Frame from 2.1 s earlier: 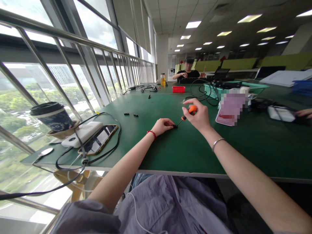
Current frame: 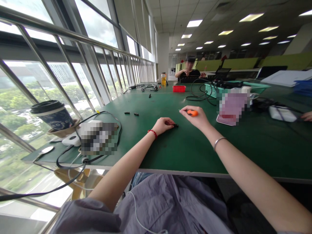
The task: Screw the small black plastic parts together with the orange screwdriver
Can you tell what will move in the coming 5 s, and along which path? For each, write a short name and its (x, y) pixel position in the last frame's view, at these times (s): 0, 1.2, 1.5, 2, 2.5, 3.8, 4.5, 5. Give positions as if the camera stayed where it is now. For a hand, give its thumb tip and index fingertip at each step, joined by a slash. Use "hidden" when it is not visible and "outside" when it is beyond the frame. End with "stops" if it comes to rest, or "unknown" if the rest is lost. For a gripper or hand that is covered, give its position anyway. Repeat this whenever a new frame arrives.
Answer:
orange screwdriver: (190, 112) (188, 112) (186, 105) (183, 110) (182, 112) (183, 111) stops
right hand: (180, 112)/(180, 115) (182, 114)/(181, 111) (181, 111)/(180, 108) (178, 113)/(179, 113) (177, 112)/(178, 114) (179, 110)/(180, 114) (178, 110)/(180, 110) (179, 110)/(181, 107)

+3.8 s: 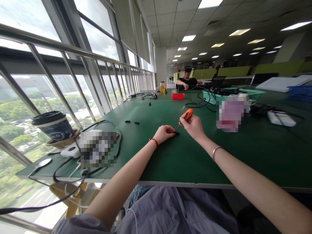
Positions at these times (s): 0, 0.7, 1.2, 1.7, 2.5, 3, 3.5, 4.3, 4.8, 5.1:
right hand: (180, 118)/(182, 121) (180, 117)/(182, 118) (180, 118)/(182, 115) (181, 115)/(184, 112) (181, 118)/(183, 110) (181, 117)/(182, 113) (181, 117)/(183, 111) (180, 119)/(182, 110) (180, 120)/(182, 108) (178, 120)/(180, 117)

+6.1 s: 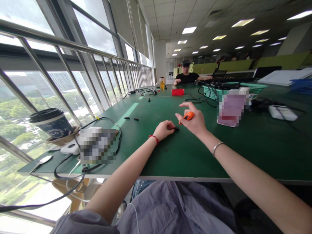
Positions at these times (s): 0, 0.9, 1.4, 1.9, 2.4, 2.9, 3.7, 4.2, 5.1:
orange screwdriver: (186, 118) (183, 112) (184, 113) (184, 114) (186, 117) (187, 117) (186, 116) (186, 117) (184, 112)
right hand: (176, 115)/(180, 109) (179, 115)/(183, 101) (180, 115)/(181, 105) (180, 114)/(181, 107) (180, 114)/(180, 112) (179, 113)/(181, 114) (180, 114)/(181, 108) (179, 114)/(179, 112) (177, 116)/(181, 103)

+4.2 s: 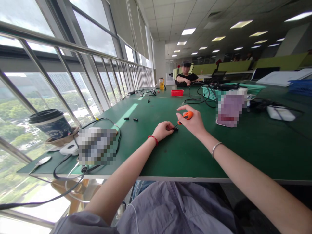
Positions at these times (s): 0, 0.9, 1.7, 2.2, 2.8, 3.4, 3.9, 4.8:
orange screwdriver: (185, 118) (183, 113) (186, 117) (185, 117) (185, 117) (187, 116) (182, 126) (180, 129)
right hand: (178, 115)/(178, 113) (176, 116)/(180, 104) (179, 113)/(180, 114) (178, 114)/(182, 106) (177, 114)/(180, 110) (179, 112)/(179, 117) (179, 131)/(178, 128) (179, 132)/(177, 130)

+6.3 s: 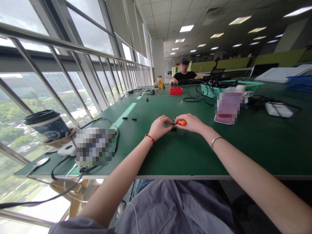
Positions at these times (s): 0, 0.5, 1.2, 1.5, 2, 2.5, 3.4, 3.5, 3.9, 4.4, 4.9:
orange screwdriver: (181, 122) (187, 117) (187, 119) (188, 119) (187, 119) (187, 120) (186, 121) (186, 121) (183, 122) (182, 124) (189, 110)
small black plastic part: (174, 129) (174, 129) (171, 126) (141, 119) (133, 126) (133, 125) (144, 125) (150, 126) (175, 129) stops
left hand: (172, 127)/(172, 126) (172, 130)/(172, 129) (170, 129)/(170, 128) (142, 121)/(142, 121) (132, 124)/(131, 123) (132, 125)/(131, 125) (144, 127)/(141, 126) (151, 127)/(148, 127) (177, 132)/(174, 131) stops
right hand: (177, 126)/(176, 126) (181, 120)/(182, 120) (182, 122)/(183, 122) (182, 122)/(183, 122) (182, 123)/(182, 123) (182, 123)/(182, 123) (182, 125)/(182, 124) (181, 125)/(181, 124) (177, 128)/(177, 126) (177, 130)/(177, 127) (184, 106)/(187, 109)

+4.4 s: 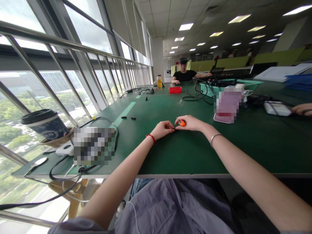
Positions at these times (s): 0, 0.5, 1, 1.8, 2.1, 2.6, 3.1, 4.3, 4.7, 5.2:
orange screwdriver: (181, 123) (188, 109) (188, 110) (187, 110) (187, 111) (188, 113) (187, 114) (186, 113) (183, 110) (184, 112)
right hand: (176, 129)/(176, 126) (183, 105)/(186, 108) (182, 106)/(186, 110) (182, 110)/(185, 101) (180, 108)/(183, 106) (179, 108)/(183, 106) (177, 112)/(181, 105) (178, 110)/(183, 102) (179, 112)/(182, 101) (180, 112)/(181, 104)

